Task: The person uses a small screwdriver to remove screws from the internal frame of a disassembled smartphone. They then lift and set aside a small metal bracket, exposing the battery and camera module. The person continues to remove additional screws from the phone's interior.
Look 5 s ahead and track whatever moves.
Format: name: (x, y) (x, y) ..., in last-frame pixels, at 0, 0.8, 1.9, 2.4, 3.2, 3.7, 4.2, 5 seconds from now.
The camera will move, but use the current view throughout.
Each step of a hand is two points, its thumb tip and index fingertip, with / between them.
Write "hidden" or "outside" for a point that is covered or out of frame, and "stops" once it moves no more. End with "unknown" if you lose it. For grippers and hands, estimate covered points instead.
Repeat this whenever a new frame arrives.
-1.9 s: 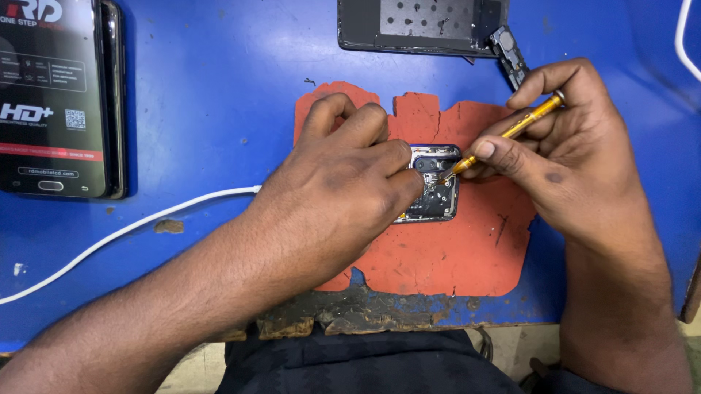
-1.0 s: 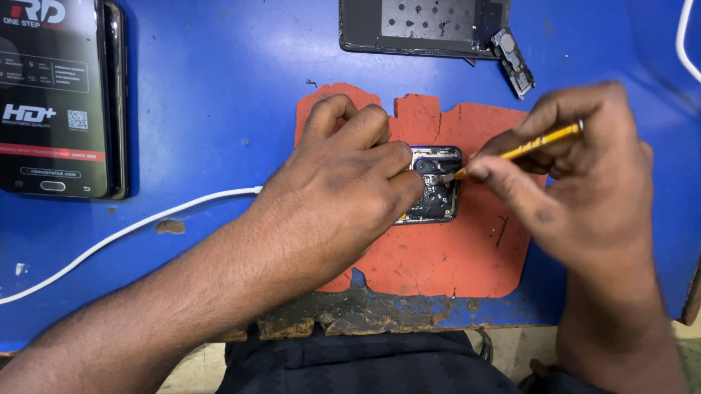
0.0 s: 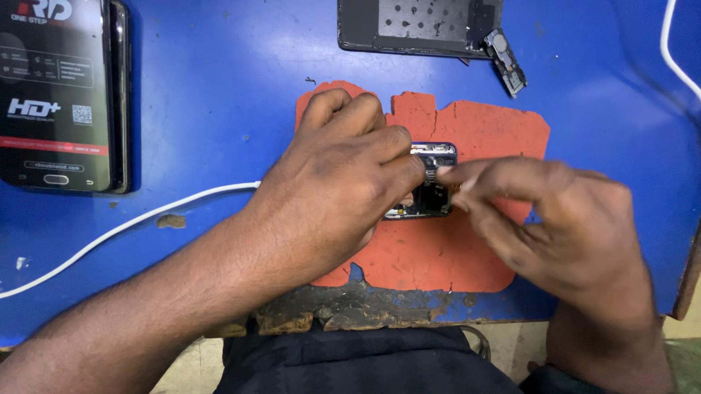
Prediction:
gold precision screwdriver: (456, 190) hidden (469, 187) (489, 184) (497, 196) (487, 167) (473, 158) (467, 150)
left hand: (399, 185)/(400, 182) (396, 174)/(398, 179) (411, 188)/(402, 169) (410, 194)/(404, 173) (425, 206)/(393, 179) (406, 216)/(395, 143) (393, 195)/(382, 147) (389, 193)/(377, 149)
right hand: (463, 198)/(504, 183) (456, 208)/(477, 199) (459, 196)/(497, 173) (454, 196)/(493, 164) (479, 199)/(565, 180) (464, 170)/(506, 145) (441, 155)/(486, 135) (428, 153)/(465, 125)

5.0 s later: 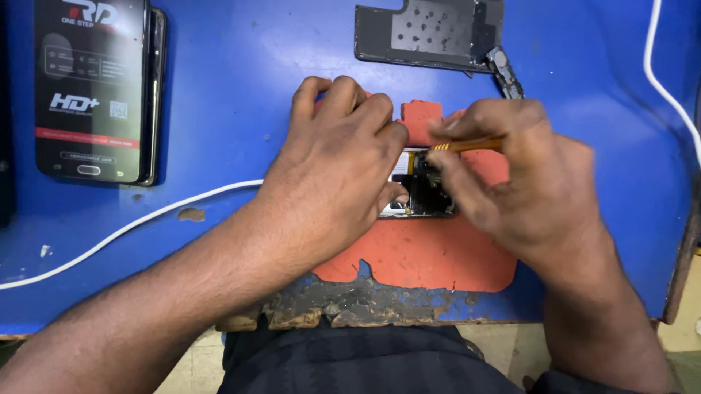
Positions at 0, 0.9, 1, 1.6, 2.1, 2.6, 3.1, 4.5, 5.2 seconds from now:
gold precision screwdriver: (471, 144) (480, 137) (551, 82) (519, 37) (530, 124) (537, 130) (557, 134) (439, 175) (435, 176)
left hand: (396, 190)/(386, 148) (398, 194)/(388, 149) (401, 196)/(387, 149) (406, 195)/(391, 151) (432, 153)/(421, 124) (425, 140)/(410, 133) (420, 140)/(406, 136) (413, 140)/(401, 133) (412, 140)/(400, 133)
right hand: (435, 149)/(470, 121) (460, 154)/(485, 118) (504, 85)/(551, 67) (526, 36)/(542, 31) (533, 118)/(589, 110) (534, 121)/(591, 124) (552, 132)/(607, 130) (446, 190)/(479, 174) (439, 192)/(469, 173)

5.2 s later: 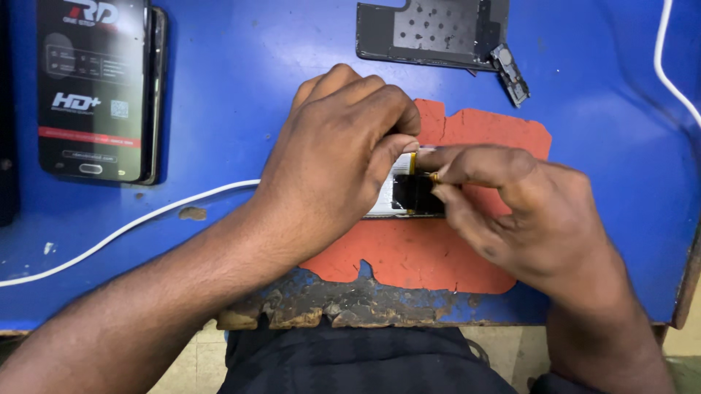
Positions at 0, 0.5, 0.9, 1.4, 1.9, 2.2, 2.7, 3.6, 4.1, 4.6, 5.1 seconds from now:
gold precision screwdriver: (436, 176) (564, 143) (540, 158) (541, 159) (544, 162) (536, 143) (518, 144) (508, 144) (496, 141) (498, 140) (548, 158)
left hand: (412, 140)/(401, 133) (413, 157)/(410, 140) (416, 160)/(410, 148) (423, 164)/(409, 153) (425, 165)/(410, 153) (419, 163)/(408, 148) (419, 164)/(408, 152) (413, 158)/(410, 147) (404, 157)/(412, 150) (411, 159)/(416, 152) (423, 176)/(411, 160)
right hand: (440, 192)/(469, 173) (521, 141)/(593, 121) (512, 153)/(582, 140) (508, 154)/(591, 138) (513, 156)/(587, 132) (510, 148)/(571, 114) (488, 151)/(539, 120) (467, 141)/(511, 118) (468, 143)/(509, 118) (470, 149)/(511, 120) (513, 157)/(588, 134)

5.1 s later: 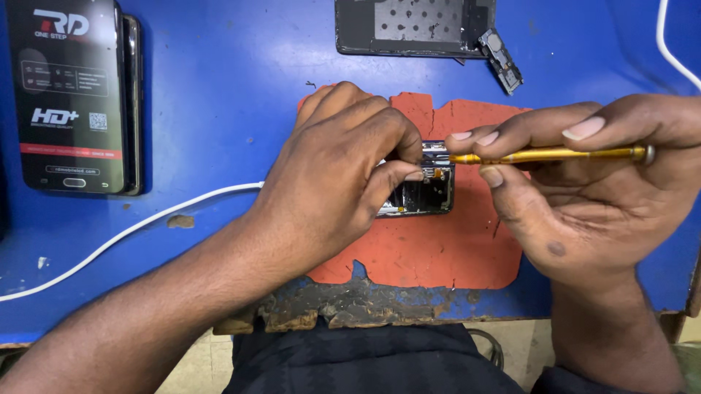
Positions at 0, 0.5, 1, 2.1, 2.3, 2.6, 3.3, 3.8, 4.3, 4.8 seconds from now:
gold precision screwdriver: (543, 155) (530, 164) (532, 165) (510, 167) (506, 169) (496, 169) (449, 170) (443, 172) (478, 171) (518, 169)
opened smartphone with exposed battery: (411, 192) (411, 192) (411, 192) (411, 179) (410, 177) (411, 176) (406, 178) stops
left hand: (414, 177)/(400, 160) (413, 172)/(403, 159) (412, 172)/(401, 159) (392, 228)/(397, 135) (390, 225)/(397, 133) (387, 226)/(398, 132) (385, 224)/(394, 136) (387, 227)/(391, 139) (388, 227)/(393, 139) (393, 229)/(396, 135)
right hand: (506, 155)/(585, 129) (500, 159)/(574, 118) (496, 162)/(560, 119) (485, 174)/(513, 149) (478, 171)/(508, 152) (464, 166)/(502, 153) (450, 167)/(498, 152) (441, 172)/(471, 156) (437, 177)/(456, 164) (467, 166)/(528, 132)

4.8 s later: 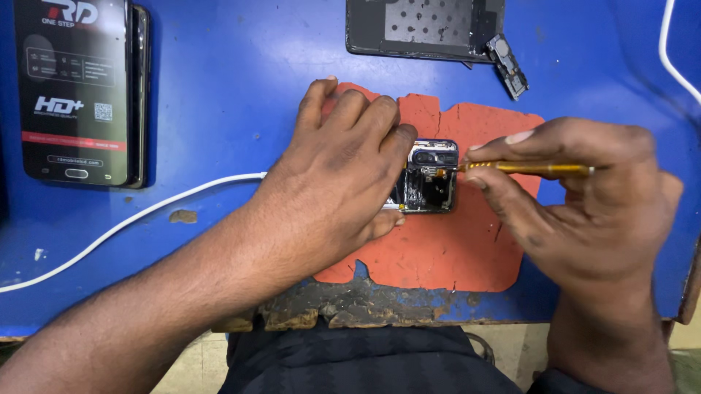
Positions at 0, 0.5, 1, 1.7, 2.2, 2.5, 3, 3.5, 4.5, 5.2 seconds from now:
gold precision screwdriver: (526, 169) (458, 195) (444, 203) (431, 195) (430, 193) (436, 193) (447, 193) (546, 18) (528, 121) (561, 130)
opened smartphone with exposed battery: (412, 178) (406, 163) (404, 164) (402, 163) (400, 162) (404, 161) (404, 162) (407, 163) (400, 172) (400, 172)
left hand: (397, 226)/(404, 132) (388, 212)/(388, 119) (390, 213)/(391, 118) (381, 206)/(380, 129) (385, 208)/(384, 121) (386, 200)/(391, 116) (386, 204)/(388, 119) (397, 203)/(394, 124) (416, 148)/(405, 132) (409, 137)/(397, 130)
right hand: (475, 165)/(538, 132) (441, 198)/(485, 179) (449, 216)/(470, 196) (439, 204)/(472, 190) (432, 203)/(477, 193) (447, 225)/(456, 211) (437, 206)/(459, 181) (541, 35)/(586, 19) (531, 122)/(591, 109) (544, 124)/(604, 121)

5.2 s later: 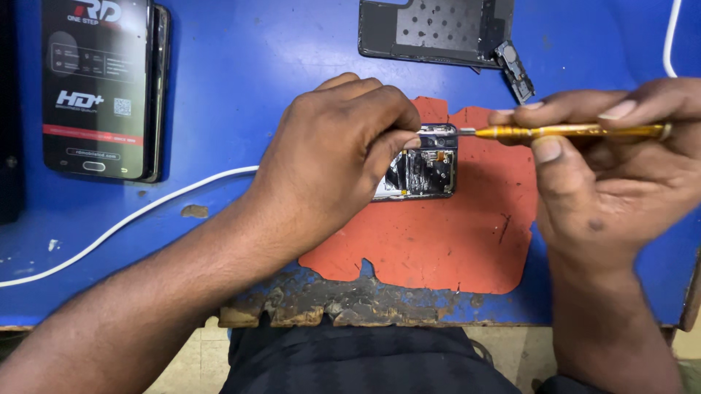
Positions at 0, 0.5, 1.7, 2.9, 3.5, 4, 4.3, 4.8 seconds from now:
gold precision screwdriver: (559, 131) (520, 163) (477, 181) (472, 181) (450, 191) (437, 220) (436, 222) (457, 238)
opened smartphone with exposed battery: (404, 166) (427, 161) (428, 160) (384, 154) (392, 166) (379, 184) (385, 189) (393, 199)
left hand: (414, 137)/(403, 130) (389, 168)/(394, 173) (393, 167)/(393, 174) (414, 223)/(427, 204) (383, 139)/(385, 139) (335, 57)/(336, 66) (352, 99)/(367, 92) (355, 127)/(364, 122)
right hand: (542, 125)/(599, 123) (518, 167)/(551, 140) (477, 188)/(506, 180) (474, 189)/(497, 178) (465, 200)/(481, 182) (399, 232)/(408, 152) (406, 229)/(413, 160) (440, 240)/(431, 179)

